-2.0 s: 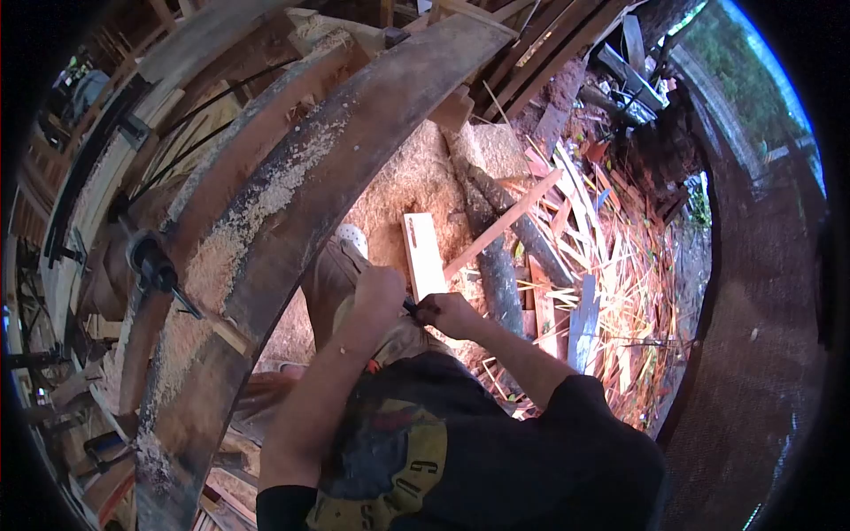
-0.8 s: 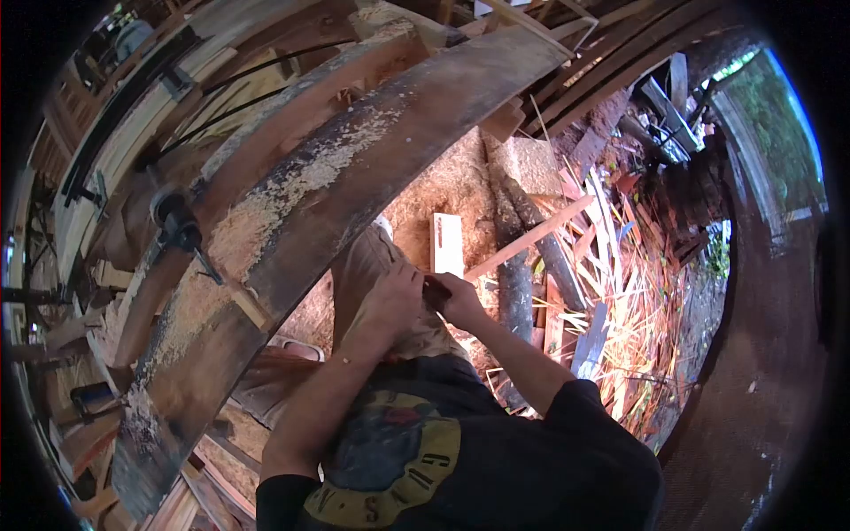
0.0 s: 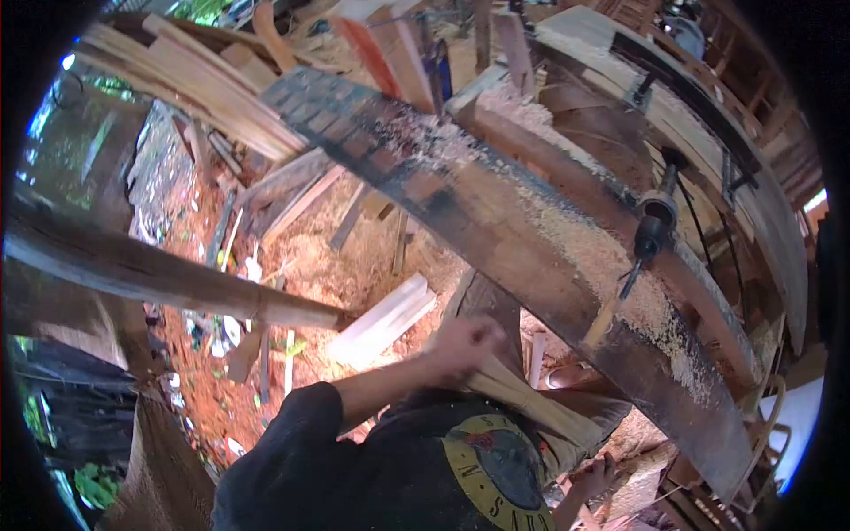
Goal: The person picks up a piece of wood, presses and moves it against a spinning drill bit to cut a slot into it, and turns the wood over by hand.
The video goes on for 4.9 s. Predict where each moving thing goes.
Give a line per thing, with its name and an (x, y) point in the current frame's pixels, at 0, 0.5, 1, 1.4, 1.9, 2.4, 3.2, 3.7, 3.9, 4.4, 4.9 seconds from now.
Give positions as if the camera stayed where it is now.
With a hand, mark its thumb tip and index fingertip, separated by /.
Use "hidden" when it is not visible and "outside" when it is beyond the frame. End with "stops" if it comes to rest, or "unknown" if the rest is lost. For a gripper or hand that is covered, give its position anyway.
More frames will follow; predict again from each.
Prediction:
pale rectangular wooden block: (380, 319) (391, 308) (384, 317) (354, 333) (422, 268) (642, 409) (599, 372) (599, 382) (603, 379) (670, 424) (615, 336)
left hand: (498, 337)/(497, 335) (365, 340)/(351, 319) (370, 338)/(361, 334) (323, 374)/(325, 361) (351, 371)/(347, 324) (511, 378)/(537, 358) (504, 323)/(528, 312) (498, 327)/(540, 311) (499, 329)/(543, 308) (575, 370)/(605, 318) (565, 321)/(554, 269)
right hand: (599, 461)/(606, 453) (592, 465)/(594, 460) (586, 480)/(587, 476) (610, 451)/(610, 442) (573, 406)/(581, 385) (686, 478)/(675, 430) (618, 439)/(616, 407) (613, 441)/(615, 410) (622, 435)/(618, 406) (657, 456)/(705, 403) (595, 441)/(622, 399)

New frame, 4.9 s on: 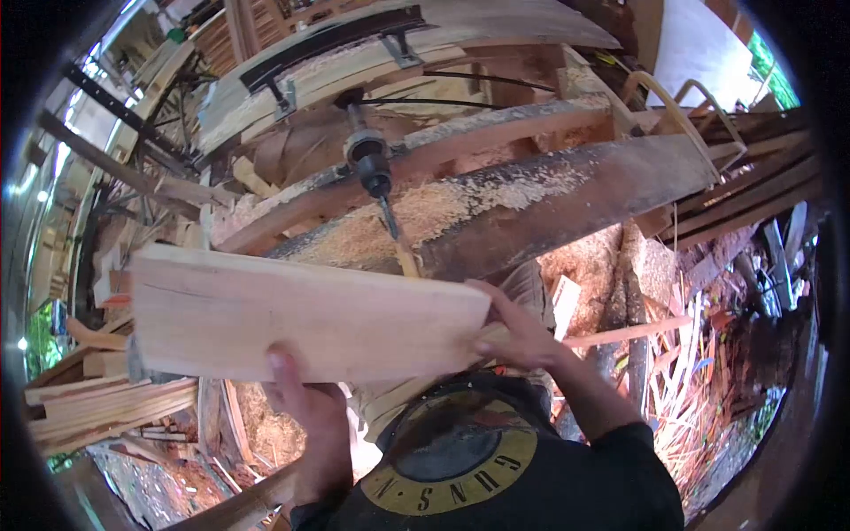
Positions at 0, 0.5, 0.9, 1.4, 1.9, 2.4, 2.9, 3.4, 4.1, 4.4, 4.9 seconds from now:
pale rectangular wooden block: (312, 319) (416, 314) (448, 307) (427, 268) (416, 240) (418, 228) (413, 218) (409, 208) (415, 210) stops
left hand: (280, 351)/(266, 325) (388, 348)/(392, 337) (379, 384)/(364, 359) (334, 304)/(332, 298) (322, 268)/(324, 265) (317, 258)/(323, 259) (315, 239)/(323, 245) (314, 234)/(321, 242) (317, 231)/(322, 240) (318, 229)/(322, 239) (322, 248)/(321, 242)
right hand: (470, 348)/(469, 292) (553, 303)/(542, 270) (572, 247)/(558, 258) (563, 206)/(550, 212) (556, 193)/(530, 196) (556, 190)/(525, 193) (551, 181)/(520, 185) (533, 175)/(507, 177) (553, 177)/(520, 182) stops

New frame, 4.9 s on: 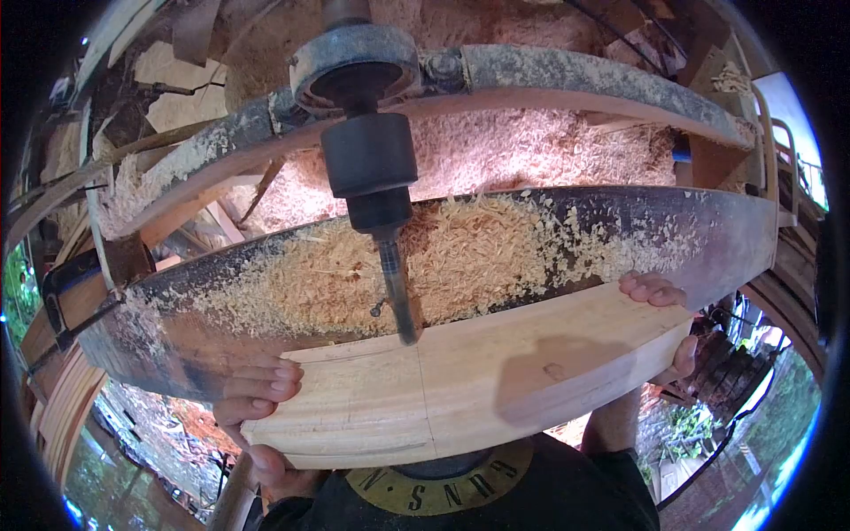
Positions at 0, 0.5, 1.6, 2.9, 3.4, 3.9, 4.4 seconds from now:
pale rectangular wooden block: (475, 381) (476, 383) (472, 389) (469, 373) (471, 368) (474, 398) (474, 413)
left hand: (279, 458)/(263, 406) (262, 464)/(263, 403) (253, 457)/(259, 397) (231, 431)/(243, 373) (225, 421)/(239, 362) (237, 446)/(257, 394) (265, 466)/(273, 412)
right hand: (692, 345)/(656, 299) (692, 350)/(660, 300) (693, 344)/(660, 300) (697, 330)/(664, 278) (699, 321)/(660, 271) (691, 344)/(661, 299) (689, 359)/(659, 317)

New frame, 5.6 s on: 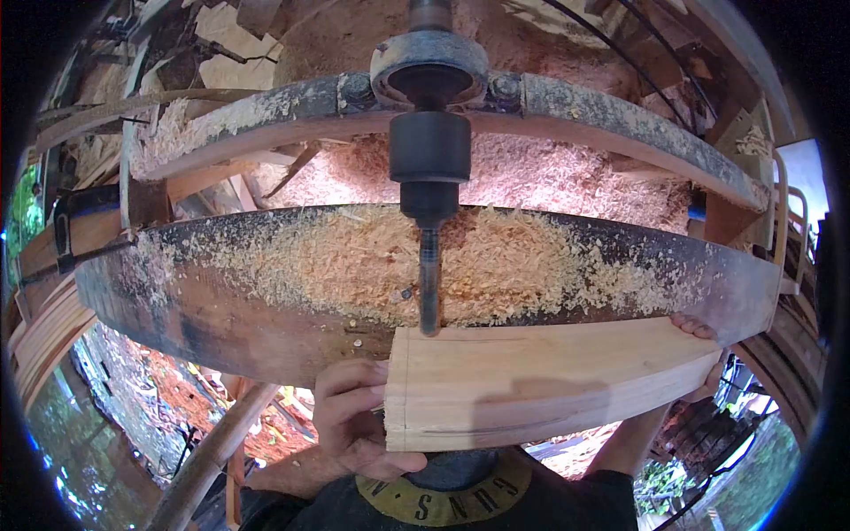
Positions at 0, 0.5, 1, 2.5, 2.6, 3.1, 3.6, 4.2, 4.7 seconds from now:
pale rectangular wooden block: (555, 381) (558, 379) (561, 379) (566, 376) (566, 376) (568, 374) (569, 371) (570, 364) (574, 356)
left hand: (431, 467)/(376, 389) (439, 460)/(381, 386) (440, 457)/(387, 385) (418, 407)/(397, 377) (422, 410)/(399, 380) (425, 413)/(401, 377) (426, 415)/(400, 373) (425, 405)/(398, 365) (402, 396)/(393, 361)
right hand: (718, 365)/(698, 328) (724, 365)/(705, 327) (724, 365)/(706, 327) (723, 362)/(705, 324) (723, 362)/(705, 324) (725, 363)/(707, 324) (724, 364)/(709, 323) (724, 361)/(707, 320) (723, 353)/(710, 314)

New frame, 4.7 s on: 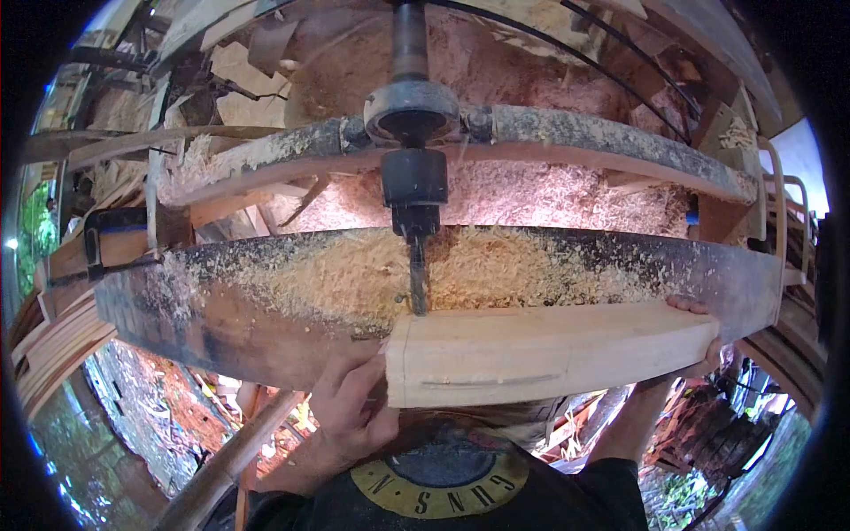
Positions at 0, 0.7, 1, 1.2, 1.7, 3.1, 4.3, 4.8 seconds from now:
pale rectangular wooden block: (554, 352) (554, 341) (556, 341) (558, 341) (555, 365) (526, 365) (531, 353) (517, 362)
left hand: (397, 388)/(388, 355) (394, 371)/(382, 341) (393, 362)/(379, 320) (387, 365)/(406, 324) (405, 400)/(406, 355) (380, 445)/(384, 392) (374, 399)/(382, 377) (344, 406)/(352, 380)
right hand: (716, 345)/(698, 307) (717, 340)/(696, 302) (720, 337)/(697, 302) (720, 339)/(697, 304) (712, 364)/(691, 330) unknown

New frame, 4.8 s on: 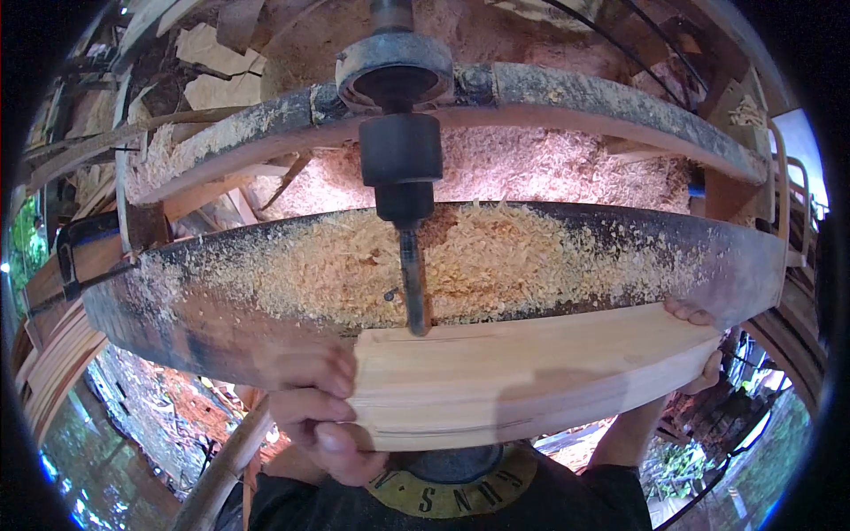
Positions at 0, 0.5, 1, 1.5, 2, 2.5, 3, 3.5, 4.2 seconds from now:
pale rectangular wooden block: (534, 376) (477, 385) (477, 384) (470, 387) (455, 382) (461, 381) stops
left hand: (333, 439)/(340, 403) (288, 449)/(283, 389) (268, 426)/(277, 384) (249, 401)/(271, 367) (245, 404)/(269, 364) (243, 409)/(268, 358) (246, 410)/(269, 358) (247, 408)/(273, 357) (239, 404)/(266, 343)

